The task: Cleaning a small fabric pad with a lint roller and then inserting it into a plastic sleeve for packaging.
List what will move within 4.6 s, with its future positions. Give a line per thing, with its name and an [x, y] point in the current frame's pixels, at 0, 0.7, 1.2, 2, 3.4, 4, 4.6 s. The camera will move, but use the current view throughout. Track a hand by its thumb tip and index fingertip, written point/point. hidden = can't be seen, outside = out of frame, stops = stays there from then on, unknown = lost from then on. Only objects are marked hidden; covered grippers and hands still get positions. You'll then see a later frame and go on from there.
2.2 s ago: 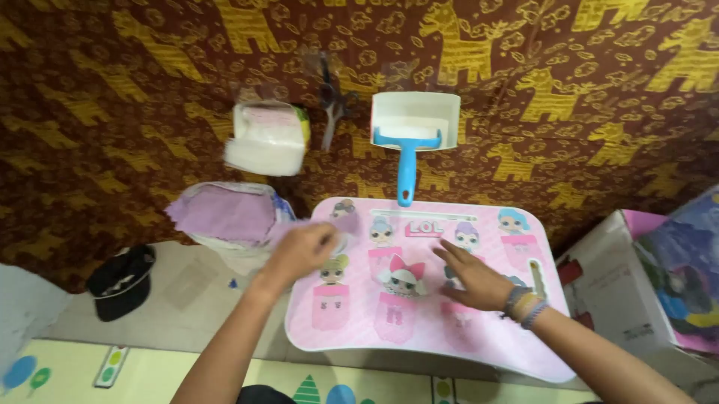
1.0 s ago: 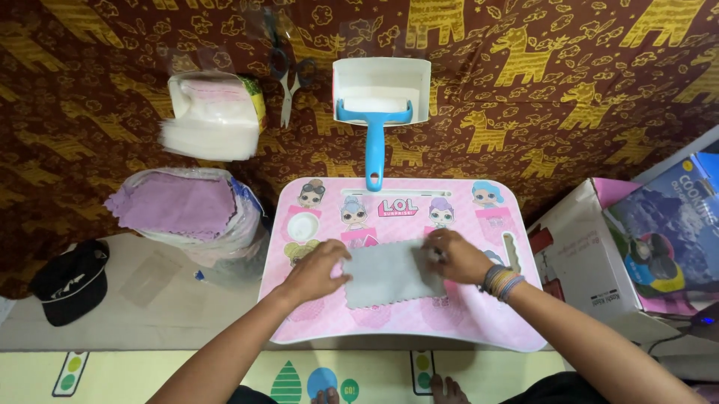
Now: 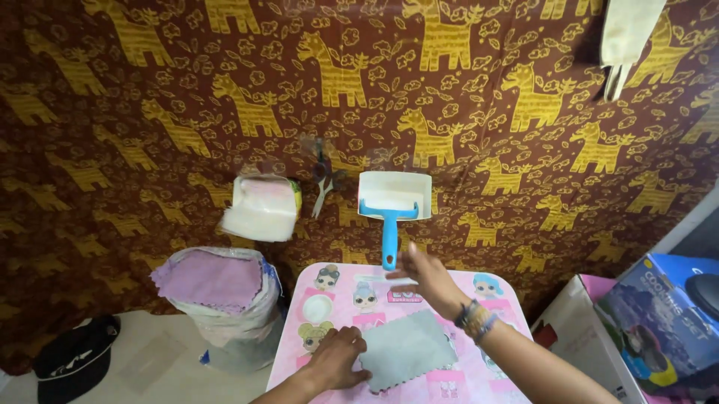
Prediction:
blue-handled lint roller: [390, 226] [402, 220] [443, 309] [416, 306] [398, 335] [370, 332] [416, 356]
left hand: [370, 377]/[362, 352] [375, 372]/[362, 348] [383, 394]/[377, 385] outside/[372, 401] outside outside outside
right hand: [410, 246]/[393, 258] [408, 237]/[397, 235] [458, 321]/[456, 314] [425, 309]/[427, 308] [408, 342]/[403, 333] [372, 338]/[370, 327] [423, 361]/[420, 352]

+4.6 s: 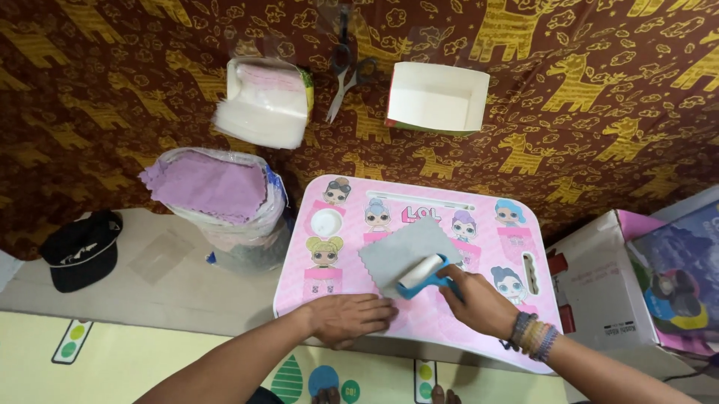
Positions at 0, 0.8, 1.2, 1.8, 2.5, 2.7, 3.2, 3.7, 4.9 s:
blue-handled lint roller: [431, 279] [436, 264] [421, 240] [458, 263] [421, 221] [418, 224] [420, 208] [428, 112] [422, 134]
left hand: [355, 340]/[388, 325] [354, 340]/[388, 325] [359, 335]/[387, 325] [356, 338]/[388, 325] [354, 340]/[384, 324] [370, 326]/[383, 321] [374, 326]/[395, 313] [375, 322]/[398, 314] [376, 332]/[392, 305]
right hand: [441, 287]/[437, 277] [448, 270]/[443, 261] [430, 248]/[426, 238] [471, 269]/[467, 261] [428, 230]/[428, 219] [417, 231]/[428, 223] [435, 232]/[437, 233] [423, 124]/[422, 129] [439, 252]/[429, 235]

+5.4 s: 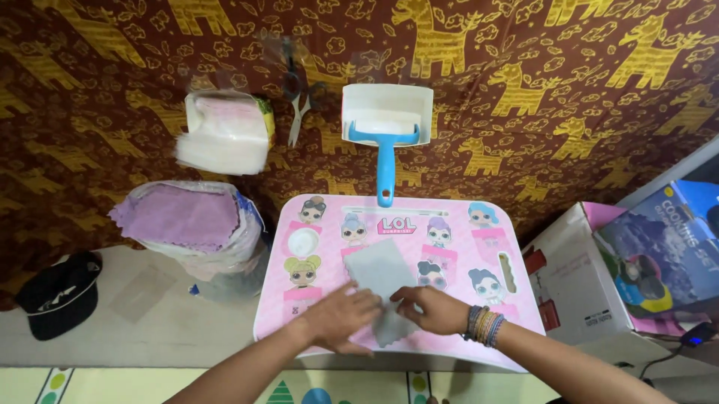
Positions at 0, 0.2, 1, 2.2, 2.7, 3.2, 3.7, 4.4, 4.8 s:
purple and grey fabric pad: [384, 290] [385, 290] [377, 274] [374, 275] [372, 275] [381, 278] [395, 275] [391, 271] [391, 271]
left hand: [372, 356]/[379, 311] [381, 357]/[385, 334] [356, 280]/[346, 259] [357, 292]/[351, 286] [354, 295]/[348, 286] [372, 315]/[359, 288] [387, 353]/[386, 307] [361, 333]/[377, 316] [368, 359]/[381, 309]
right hand: [399, 308]/[391, 301] [402, 295]/[398, 293] [403, 286]/[409, 284] [404, 282]/[399, 266] [404, 281]/[397, 266] [404, 272]/[395, 252] [397, 276]/[395, 243] [393, 162]/[369, 174] [391, 180]/[379, 167]

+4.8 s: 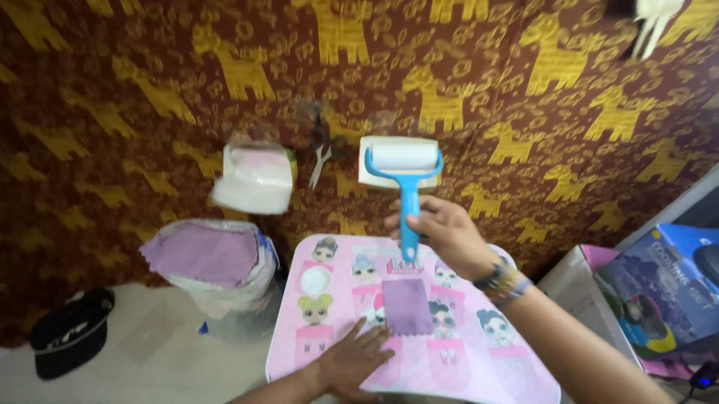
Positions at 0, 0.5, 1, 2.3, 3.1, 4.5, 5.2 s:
blue-handled lint roller: [407, 187] [425, 336] [419, 321] [429, 335] [412, 311] [426, 269] [397, 192]
left hand: [383, 401]/[394, 349] [378, 403]/[393, 352] [381, 402]/[395, 353] outside/[393, 367] [382, 403]/[398, 364] stops
right hand: [408, 218]/[397, 208] [431, 356]/[428, 355] [421, 336]/[417, 337] [436, 352]/[433, 351] [416, 326]/[418, 328] [427, 279]/[424, 285] [394, 214]/[389, 208]

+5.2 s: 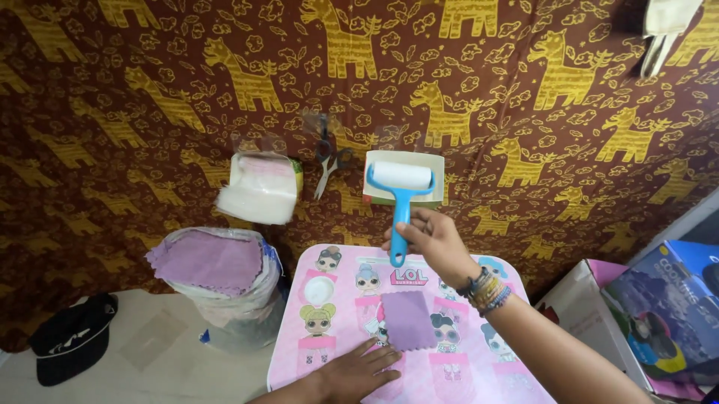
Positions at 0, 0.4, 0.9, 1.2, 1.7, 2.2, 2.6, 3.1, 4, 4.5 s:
purple and grey fabric pad: [409, 320] [409, 320] [403, 332] [401, 375] [404, 355] [401, 353] stops
left hand: [378, 402]/[399, 374] outside/[399, 374] outside/[399, 379] outside/[395, 377] [383, 372]/[387, 334] [385, 366]/[374, 324] [397, 371]/[385, 343] [387, 370]/[373, 366] [389, 371]/[377, 369] [387, 372]/[371, 344]
right hand: [399, 225]/[394, 219] [433, 208]/[406, 225] [426, 395]/[423, 351] outside/[422, 393] [419, 367]/[418, 339] [422, 360]/[419, 334] [423, 362]/[422, 349] [420, 356]/[422, 346] [423, 353]/[422, 341] [421, 349]/[415, 342]

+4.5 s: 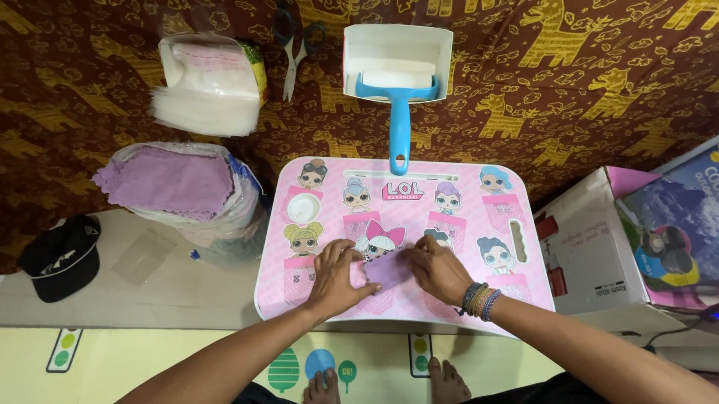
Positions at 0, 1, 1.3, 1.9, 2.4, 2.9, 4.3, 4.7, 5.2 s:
purple and grey fabric pad: [388, 268] [402, 251] stops
blue-handled lint roller: [399, 104] [399, 104] [399, 104] [395, 107] [419, 228] [415, 253] [415, 243] [412, 235] [425, 213]
left hand: [378, 289]/[361, 262] [377, 334]/[390, 288] [374, 332]/[385, 285] [375, 296]/[391, 274] [377, 330]/[394, 277] [370, 326]/[397, 289] [378, 335]/[401, 290] [375, 335]/[401, 289] [368, 335]/[402, 287]
right hand: [413, 266]/[407, 258] [401, 275]/[413, 241] [403, 264]/[410, 234] [391, 114]/[374, 127] [424, 266]/[408, 256] [414, 275]/[409, 281] [413, 260]/[410, 265] [411, 252]/[408, 258] [419, 223]/[413, 234]

